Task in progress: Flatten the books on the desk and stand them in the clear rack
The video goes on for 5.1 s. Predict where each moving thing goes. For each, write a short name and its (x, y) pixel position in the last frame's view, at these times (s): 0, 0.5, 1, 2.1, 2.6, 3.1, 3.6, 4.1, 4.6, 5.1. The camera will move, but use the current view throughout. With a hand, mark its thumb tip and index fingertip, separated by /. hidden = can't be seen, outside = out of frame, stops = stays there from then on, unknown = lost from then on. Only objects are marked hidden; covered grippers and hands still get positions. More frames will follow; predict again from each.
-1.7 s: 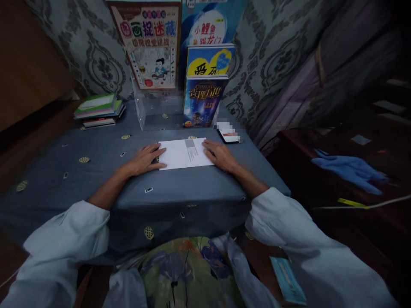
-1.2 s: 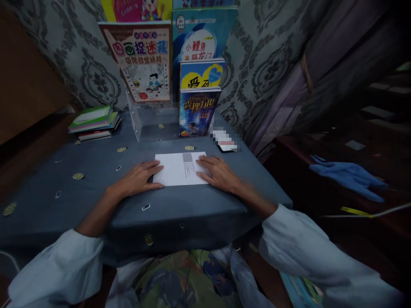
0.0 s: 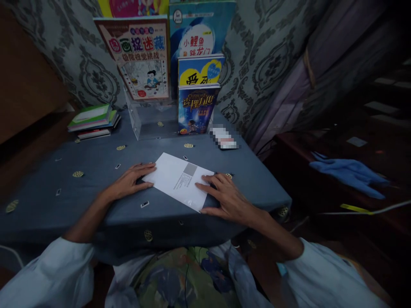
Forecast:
white booklet: (179, 180) (179, 180) (180, 193) (174, 166) (176, 172) (177, 171) (181, 169) (177, 163) (176, 169) (172, 167)
left hand: (153, 184)/(158, 169) (153, 184)/(157, 169) (161, 209)/(165, 176) (158, 156)/(154, 146) (157, 156)/(158, 142) (160, 157)/(164, 151) (188, 183)/(196, 164) (195, 205)/(212, 186) (168, 162)/(170, 149) (167, 159)/(168, 146)
right hand: (200, 211)/(195, 186) (200, 211)/(195, 186) (200, 213)/(192, 204) (194, 164)/(190, 154) (166, 160)/(155, 155) (186, 151)/(178, 145) (185, 142)/(179, 138) (180, 153)/(176, 148) (179, 154)/(176, 148) (172, 178)/(174, 163)

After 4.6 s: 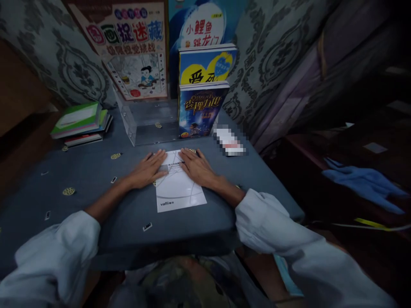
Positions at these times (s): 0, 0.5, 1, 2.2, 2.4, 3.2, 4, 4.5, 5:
white booklet: (177, 181) (173, 180) (177, 181) (175, 179) (173, 180) (175, 182) (127, 53) (121, 41) (132, 66)
left hand: (169, 175)/(170, 158) (167, 171)/(167, 154) (167, 172)/(167, 154) (165, 164)/(161, 155) (163, 156)/(160, 154) (162, 177)/(166, 166) (95, 72)/(108, 59) (96, 56)/(106, 44) (110, 78)/(111, 74)
right hand: (180, 164)/(176, 156) (175, 193)/(175, 174) (178, 175)/(177, 159) (179, 193)/(176, 176) (178, 194)/(175, 177) (189, 181)/(189, 163) (166, 74)/(158, 75) (149, 49)/(147, 54) (150, 73)/(154, 50)

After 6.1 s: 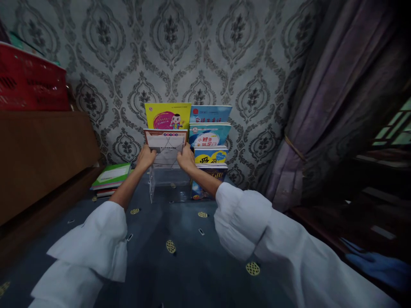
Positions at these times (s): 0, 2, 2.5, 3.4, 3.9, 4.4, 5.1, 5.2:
green book with white panel: (112, 175) (112, 175) (110, 176) (112, 174) (113, 174) (113, 193) (117, 228) (116, 229)
left hand: (153, 150)/(151, 148) (153, 154)/(152, 151) (131, 180)/(126, 172) (119, 185)/(116, 179) (118, 185)/(117, 184) (127, 215)/(123, 215) (128, 211)/(120, 205) (127, 212)/(120, 206)
right hand: (179, 152)/(184, 143) (178, 159)/(183, 145) (173, 215)/(170, 203) (176, 224)/(171, 223) (177, 227)/(169, 224) stops

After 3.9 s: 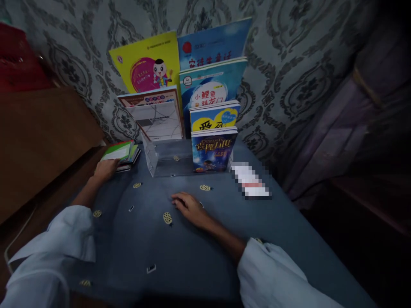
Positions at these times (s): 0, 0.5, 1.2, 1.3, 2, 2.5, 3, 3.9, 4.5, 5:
green book with white panel: (117, 153) (120, 172) (130, 202) (131, 202) (167, 221) (188, 227) (187, 225) (187, 227) (188, 228) (188, 224)
left hand: (119, 164)/(119, 162) (128, 191)/(126, 191) (131, 187)/(125, 181) (131, 188)/(125, 181) (166, 202)/(161, 188) (182, 201)/(181, 189) (182, 202)/(183, 190) (181, 203)/(181, 190) (182, 203)/(181, 190) (184, 201)/(191, 192)
right hand: (176, 202)/(168, 198) (175, 200)/(166, 196) (175, 200)/(166, 198) (175, 200)/(166, 198) (187, 189)/(178, 184) (187, 199)/(176, 192) (197, 192)/(194, 183) (197, 192)/(194, 183) (197, 193)/(195, 187) (207, 185)/(198, 179)

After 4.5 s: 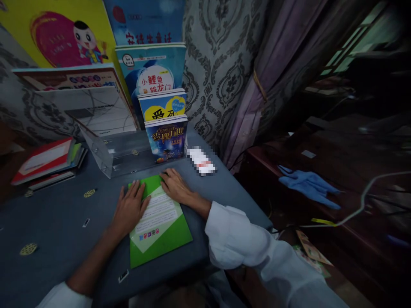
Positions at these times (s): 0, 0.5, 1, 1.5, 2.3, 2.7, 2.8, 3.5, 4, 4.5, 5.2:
green book with white panel: (156, 218) (156, 214) (156, 214) (157, 214) (137, 214) (129, 213) (129, 213) (130, 212) (129, 213) (133, 212) (143, 204)
left hand: (147, 197)/(145, 184) (149, 194)/(155, 183) (158, 191)/(160, 180) (158, 191)/(161, 180) (144, 187)/(149, 178) (168, 204)/(169, 189) (169, 205)/(170, 189) (165, 198)/(165, 192) (165, 200)/(166, 193) (162, 193)/(162, 181) (158, 185)/(156, 173)
right hand: (161, 182)/(158, 177) (169, 173)/(160, 169) (170, 172)/(161, 162) (170, 173)/(162, 162) (171, 182)/(164, 178) (171, 181)/(164, 178) (171, 181)/(164, 178) (171, 176)/(164, 173) (167, 185)/(160, 183) (165, 185)/(157, 183) (163, 181)/(152, 174)

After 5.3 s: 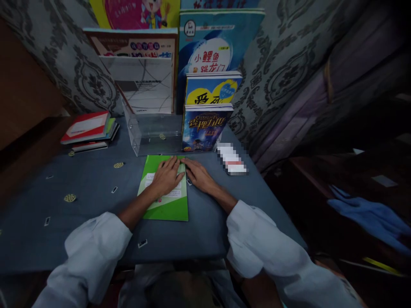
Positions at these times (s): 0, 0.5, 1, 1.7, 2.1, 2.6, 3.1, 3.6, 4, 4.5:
left hand: (183, 172)/(181, 160) (183, 168)/(181, 158) (183, 175)/(181, 162) (182, 215)/(187, 199) (182, 216)/(185, 203) (181, 213)/(185, 202) (182, 213)/(184, 203) (173, 228)/(175, 202) (161, 223)/(156, 196) (152, 209)/(157, 195)
right hand: (187, 170)/(177, 161) (187, 171)/(177, 162) (187, 169)/(177, 161) (189, 172)/(178, 166) (197, 211)/(183, 204) (198, 214)/(184, 207) (197, 217)/(184, 210) (192, 223)/(181, 218) (192, 224)/(181, 218) (161, 238)/(153, 215)

